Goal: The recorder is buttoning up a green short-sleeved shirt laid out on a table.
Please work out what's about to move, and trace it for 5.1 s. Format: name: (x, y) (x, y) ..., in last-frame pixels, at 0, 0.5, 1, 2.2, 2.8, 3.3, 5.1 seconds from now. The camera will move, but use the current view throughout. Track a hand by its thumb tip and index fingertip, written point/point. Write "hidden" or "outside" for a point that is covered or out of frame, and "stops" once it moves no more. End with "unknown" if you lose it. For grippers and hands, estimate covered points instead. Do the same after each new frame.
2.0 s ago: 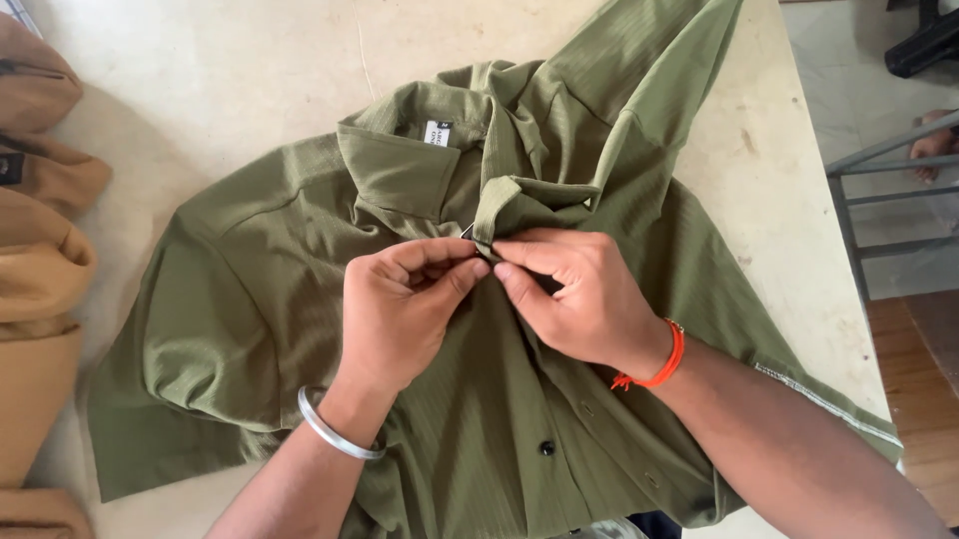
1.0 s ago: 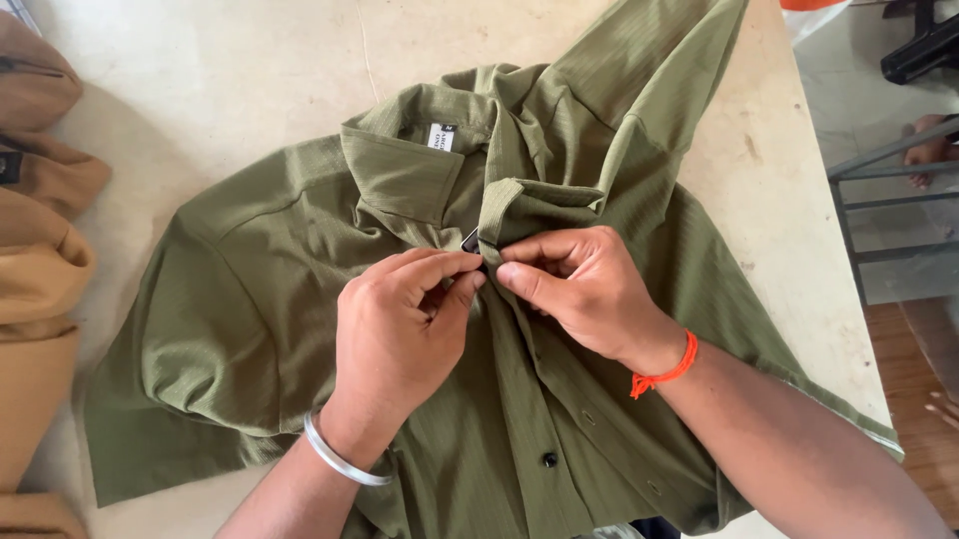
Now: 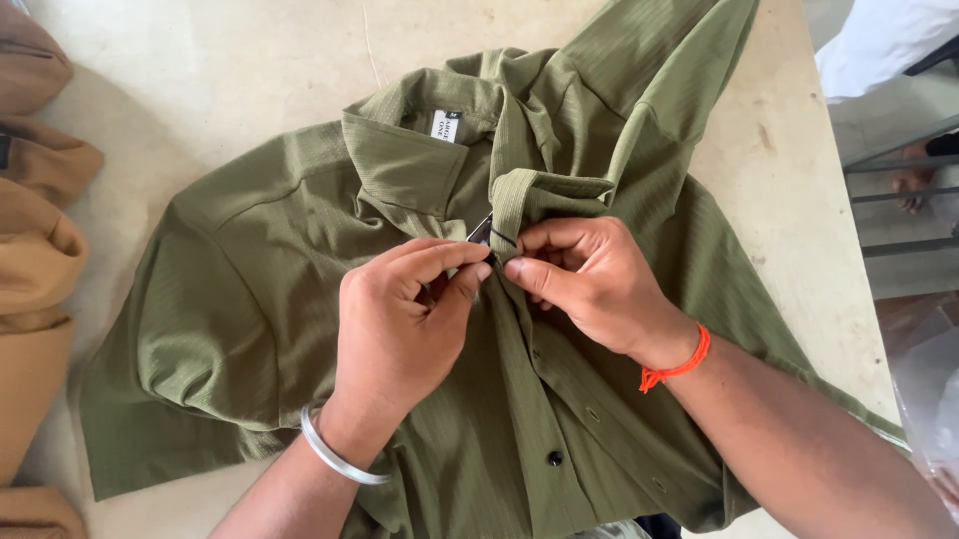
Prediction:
green short-sleeved shirt: (501, 364) (498, 365) (499, 362) (490, 360) (487, 358) (460, 322) (465, 226)
left hand: (479, 268)/(480, 251) (482, 270)/(482, 253) (474, 267)/(479, 251) (471, 264)/(473, 244) (464, 252)/(469, 230) (411, 213)/(383, 130) (470, 282)/(477, 222)
right hand: (515, 267)/(508, 266) (516, 265)/(504, 267) (507, 276)/(506, 265) (498, 261)/(497, 258) (520, 243)/(500, 239) (506, 226)/(520, 134) (495, 77)/outside

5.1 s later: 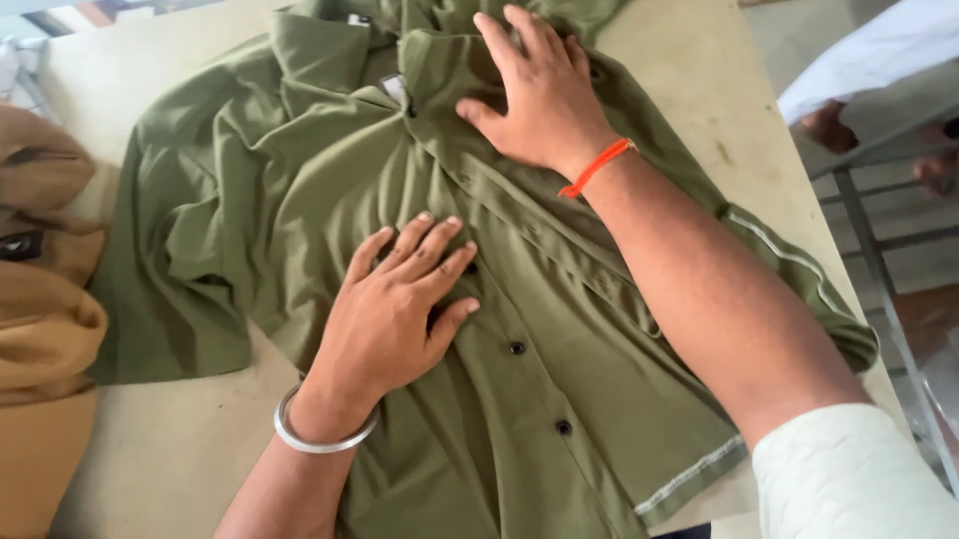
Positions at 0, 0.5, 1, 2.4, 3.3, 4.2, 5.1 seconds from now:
green short-sleeved shirt: (457, 240) (472, 235) (473, 265) (457, 241) stops
left hand: (465, 291)/(464, 232) (474, 290)/(472, 231) (480, 295)/(478, 233) (463, 265)/(467, 248) (470, 266)/(466, 254) (463, 265)/(465, 249) (468, 256)/(463, 242)
right hand: (470, 99)/(490, 11) (550, 256)/(581, 244) (547, 231)/(568, 245) (706, 524)/(660, 409) (512, 260)/(524, 254) (488, 257)/(488, 239) (492, 249)/(489, 245)

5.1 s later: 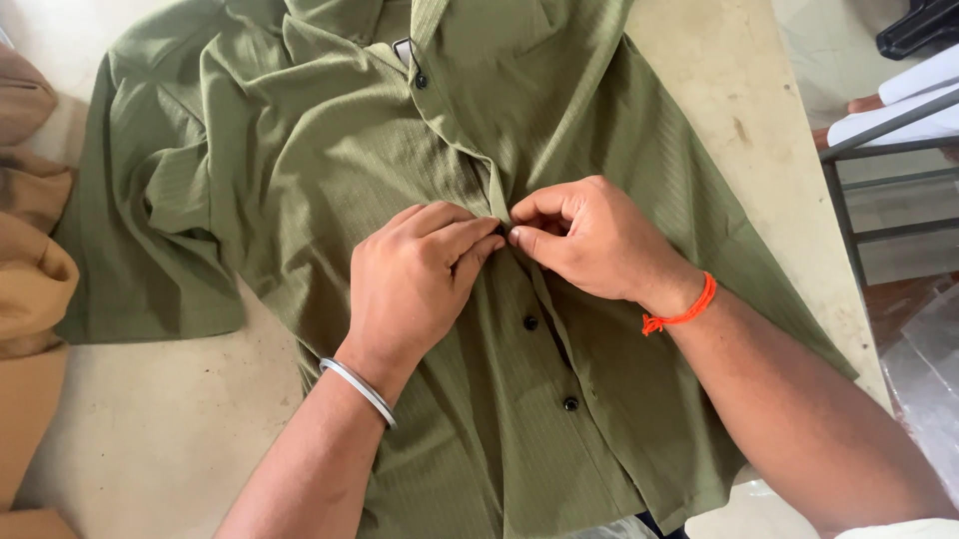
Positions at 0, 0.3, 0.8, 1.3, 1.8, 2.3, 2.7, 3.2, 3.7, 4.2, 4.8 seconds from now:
green short-sleeved shirt: (479, 222) (479, 220) (477, 221) (476, 220) (472, 216) (467, 220) (469, 223) (467, 223) (466, 220) (459, 205) (440, 184)
left hand: (497, 240)/(491, 225) (495, 241)/(486, 228) (492, 243)/(481, 233) (487, 247)/(484, 230) (477, 225)/(467, 213) (471, 226)/(465, 230) (469, 231)/(464, 230) (473, 231)/(468, 230) (447, 223)/(421, 195) (421, 187)/(379, 113) (395, 202)/(365, 127)
right hand: (516, 233)/(511, 229) (516, 231)/(513, 227) (521, 229)/(506, 223) (505, 232)/(500, 234) (491, 230)/(494, 220) (488, 243)/(489, 221) (488, 242)/(490, 221) (492, 225)/(492, 223) (510, 215)/(506, 180) (507, 198)/(496, 133) (620, 277)/(597, 255)

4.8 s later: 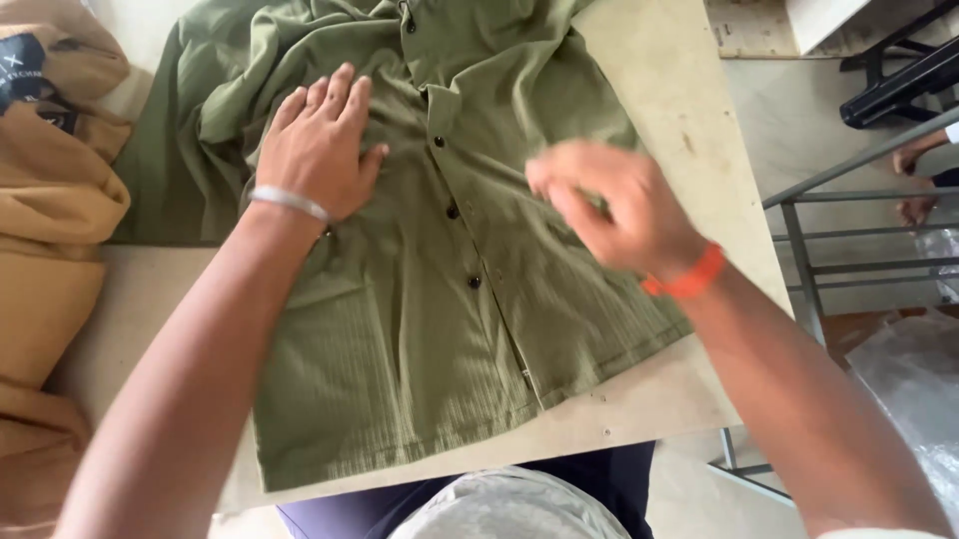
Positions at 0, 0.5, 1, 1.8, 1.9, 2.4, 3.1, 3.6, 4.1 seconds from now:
left hand: (387, 145)/(369, 84) (414, 478)/(411, 403) (399, 488)/(407, 444) (440, 223)/(438, 210) (442, 223)/(440, 211) (457, 222)/(455, 215) (461, 221)/(457, 225) (461, 212)/(451, 218) (460, 206)/(451, 214)
right hand: (553, 201)/(536, 183) (622, 384)/(609, 365) (662, 428)/(653, 393) (481, 240)/(496, 216) (479, 236)/(494, 212) (478, 203)/(487, 205) (489, 212)/(490, 214) (489, 215)/(488, 222) (487, 217)/(483, 225)

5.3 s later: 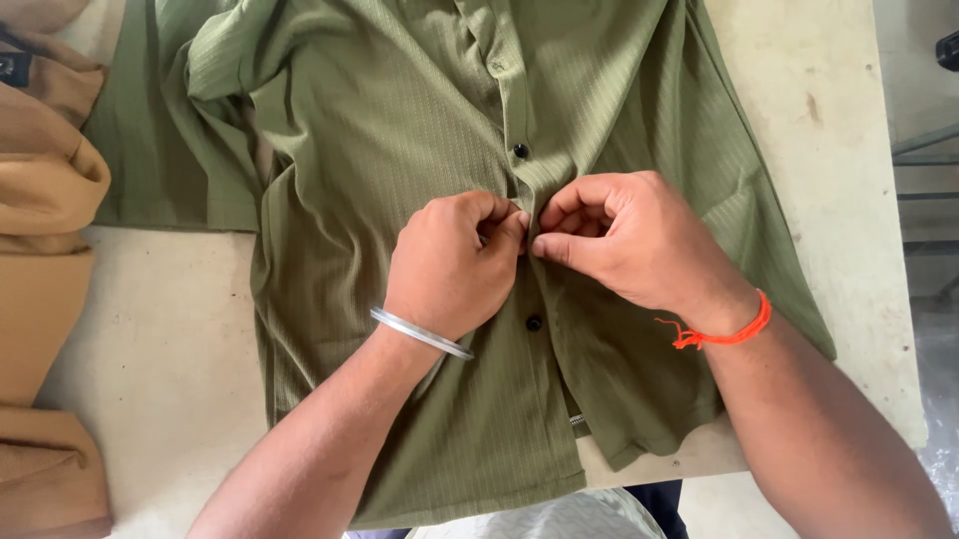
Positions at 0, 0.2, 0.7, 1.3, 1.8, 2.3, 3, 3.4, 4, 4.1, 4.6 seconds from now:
left hand: (519, 220)/(515, 227) (519, 217)/(516, 224) (523, 207)/(513, 227) (530, 207)/(516, 222) (532, 210)/(522, 225) (533, 210)/(522, 226) (524, 209)/(512, 234) (539, 219)/(513, 237) (526, 225)/(506, 231) stops
right hand: (542, 242)/(545, 236) (531, 244)/(543, 233) (549, 231)/(544, 231) (554, 230)/(547, 231) (554, 222)/(546, 223) (543, 224)/(542, 213) (547, 223)/(542, 210) (551, 221)/(544, 213) (550, 227)/(546, 222) (550, 226)/(547, 223) (553, 224)/(554, 228)

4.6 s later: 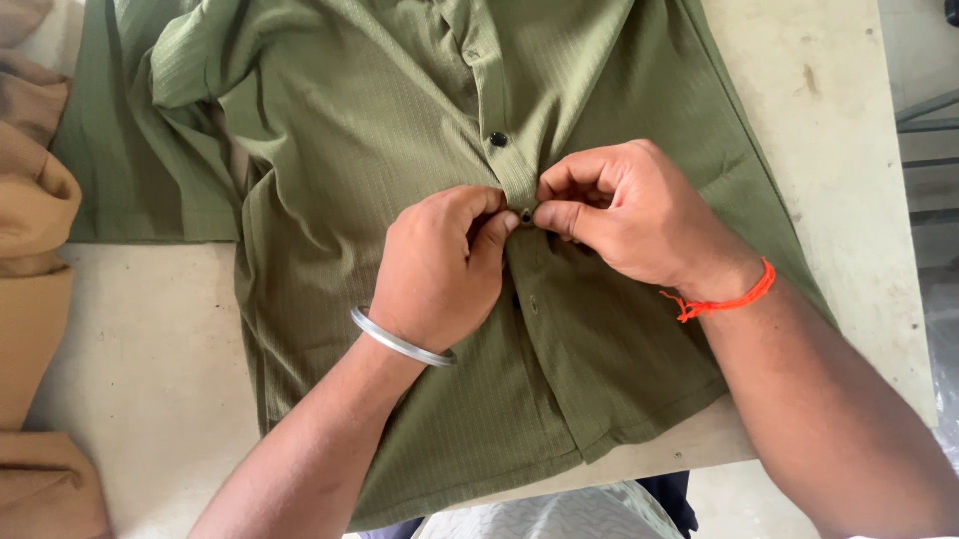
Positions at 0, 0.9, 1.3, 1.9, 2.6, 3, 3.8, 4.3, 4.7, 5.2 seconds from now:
green short-sleeved shirt: (487, 151) (485, 153) (486, 155) (486, 161) (482, 136) (487, 152) (491, 173) (495, 184) (512, 165) (497, 155)
left hand: (511, 217)/(501, 217) (513, 226)/(499, 226) (514, 225)/(501, 226) (469, 189)/(469, 179) (433, 116)/(385, 39) (425, 231)/(371, 125) (510, 518)/(533, 460) outside/(529, 472) (541, 369)/(513, 362) (560, 343)/(537, 331)
right hand: (541, 214)/(542, 218) (536, 215)/(539, 222) (538, 212)/(537, 218) (557, 173)/(552, 164) (552, 199)/(577, 92) (564, 204)/(576, 118) (672, 485)/(677, 468) outside (562, 360)/(596, 342) (579, 348)/(591, 325)

